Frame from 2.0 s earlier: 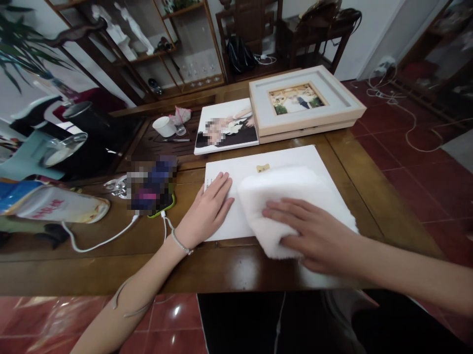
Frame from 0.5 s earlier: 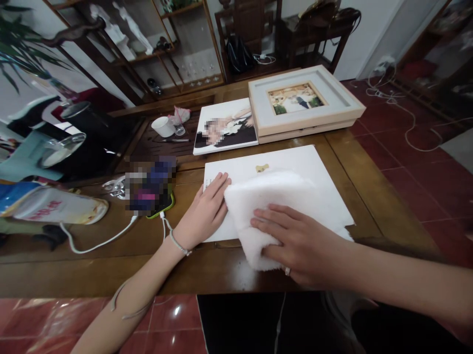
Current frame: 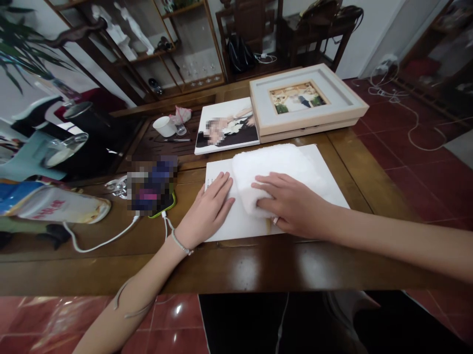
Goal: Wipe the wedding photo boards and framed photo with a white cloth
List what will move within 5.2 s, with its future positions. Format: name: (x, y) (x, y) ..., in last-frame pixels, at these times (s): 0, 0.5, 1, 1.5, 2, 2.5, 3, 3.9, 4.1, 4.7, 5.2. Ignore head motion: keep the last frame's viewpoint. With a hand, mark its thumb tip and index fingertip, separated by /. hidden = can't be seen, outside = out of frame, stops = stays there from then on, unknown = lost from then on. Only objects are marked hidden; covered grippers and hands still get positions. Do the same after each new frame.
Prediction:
white fluffy cloth: (277, 175) (276, 187) (278, 209) (276, 176) (276, 187) (277, 203) (277, 179) (278, 212) (278, 208) (250, 203) (307, 162)
left hand: (232, 200)/(236, 180) (232, 200)/(236, 180) (229, 200)/(236, 183) (232, 200)/(236, 180) (232, 200)/(236, 180) (229, 200)/(236, 183) (233, 200)/(235, 180) (228, 201)/(237, 182) (228, 201)/(237, 183) (210, 179)/(215, 164) (233, 196)/(236, 182)
right hand: (271, 217)/(257, 206) (275, 229)/(259, 220) (271, 262)/(259, 248) (269, 216)/(255, 206) (272, 231)/(255, 220) (272, 249)/(260, 241) (269, 224)/(255, 213) (270, 264)/(258, 253) (273, 260)/(259, 248) (245, 247)/(238, 247) (311, 189)/(297, 190)

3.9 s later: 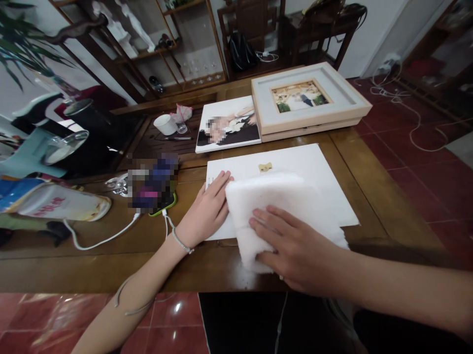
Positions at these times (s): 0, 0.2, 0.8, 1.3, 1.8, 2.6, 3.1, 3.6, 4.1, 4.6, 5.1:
white fluffy cloth: (279, 211) (279, 207) (252, 202) (309, 162) (297, 228) (320, 208) (323, 153) (332, 224) (301, 157) (283, 203) (275, 182)
left hand: (229, 200)/(238, 181) (229, 200)/(238, 182) (211, 177)/(217, 163) (234, 195)/(237, 181) (233, 197)/(236, 181) stops
right hand: (271, 264)/(259, 253) (274, 259)/(260, 247) (246, 246)/(239, 246) (312, 188)/(299, 190) (297, 276)/(293, 277) (321, 251)/(312, 254) (316, 178)/(308, 178) (336, 277)/(340, 282) (286, 178)/(275, 174) (282, 250)/(270, 245) (270, 225)/(256, 216)

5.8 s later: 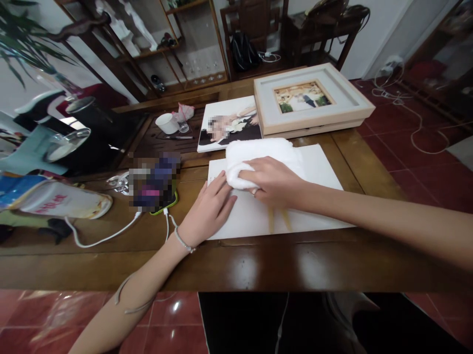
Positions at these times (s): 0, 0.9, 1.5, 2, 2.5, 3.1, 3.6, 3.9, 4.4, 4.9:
white fluffy cloth: (262, 158) (241, 152) (311, 160) (314, 179) (326, 175) (317, 146) (341, 218) (316, 164) (307, 198) (282, 158)
right hand: (254, 184)/(245, 185) (226, 169)/(221, 171) (303, 183)/(297, 185) (311, 216)/(301, 217) (321, 214)/(314, 217) (312, 169)/(309, 173) (335, 266)/(336, 276) (309, 193)/(309, 195) (292, 233)/(281, 229) (272, 186)/(264, 183)

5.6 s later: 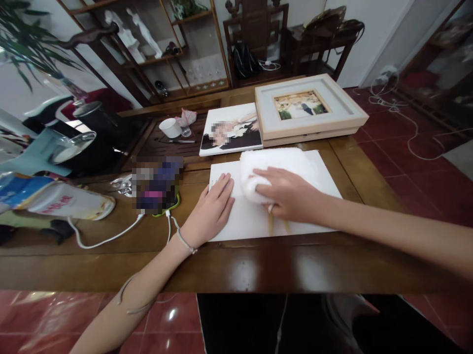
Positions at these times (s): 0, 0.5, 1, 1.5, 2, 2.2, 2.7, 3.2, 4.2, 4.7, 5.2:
white fluffy cloth: (279, 172) (283, 219) (263, 176) (285, 189) (239, 158) (255, 157) (327, 176) (310, 159) (310, 163) (297, 208) (280, 159)
left hand: (233, 200)/(237, 181) (230, 199)/(237, 181) (219, 183)/(222, 164) (231, 192)/(236, 181) (233, 197)/(240, 181) (232, 198)/(237, 182) stops
right hand: (266, 202)/(257, 194) (263, 274)/(252, 254) (246, 207)/(236, 199) (276, 219)/(270, 217) (215, 171)/(220, 174) (234, 170)/(241, 174) (318, 198)/(315, 204) (299, 177)/(299, 179) (300, 184)/(303, 187) (286, 246)/(276, 245) (263, 175)/(271, 180)

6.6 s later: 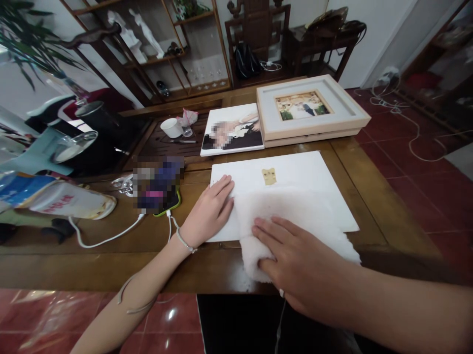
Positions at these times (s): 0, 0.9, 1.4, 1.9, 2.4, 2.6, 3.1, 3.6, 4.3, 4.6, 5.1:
white fluffy cloth: (290, 229) (274, 228) (274, 168) (269, 172) (258, 165) (264, 169) (280, 165) (284, 190) (282, 190) (279, 175) (279, 187)
right hand: (268, 282)/(260, 262) (264, 276)/(259, 269) (264, 190)/(258, 191) (255, 196)/(251, 194) (243, 184)/(241, 184) (254, 194)/(247, 193) (279, 189)/(274, 192) (284, 224)/(275, 221) (277, 228)/(272, 224) (274, 207)/(265, 201) (274, 225)/(267, 221)

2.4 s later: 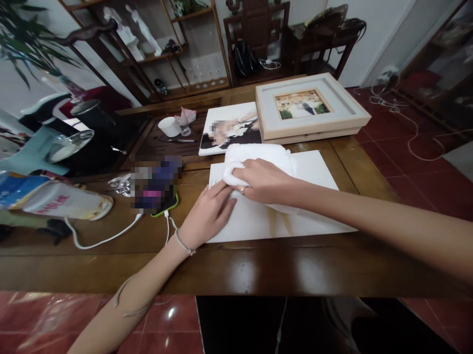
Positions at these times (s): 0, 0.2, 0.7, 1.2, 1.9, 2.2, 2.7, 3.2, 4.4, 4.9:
white fluffy cloth: (257, 165) (263, 168) (279, 165) (283, 190) (281, 190) (278, 175) (278, 187) stops
right hand: (242, 184)/(240, 184) (252, 194)/(246, 193) (278, 189)/(273, 192) (283, 225)/(274, 222) (276, 228)/(271, 225) (273, 207)/(264, 201) (273, 225)/(266, 221) (274, 227)/(264, 220) stops

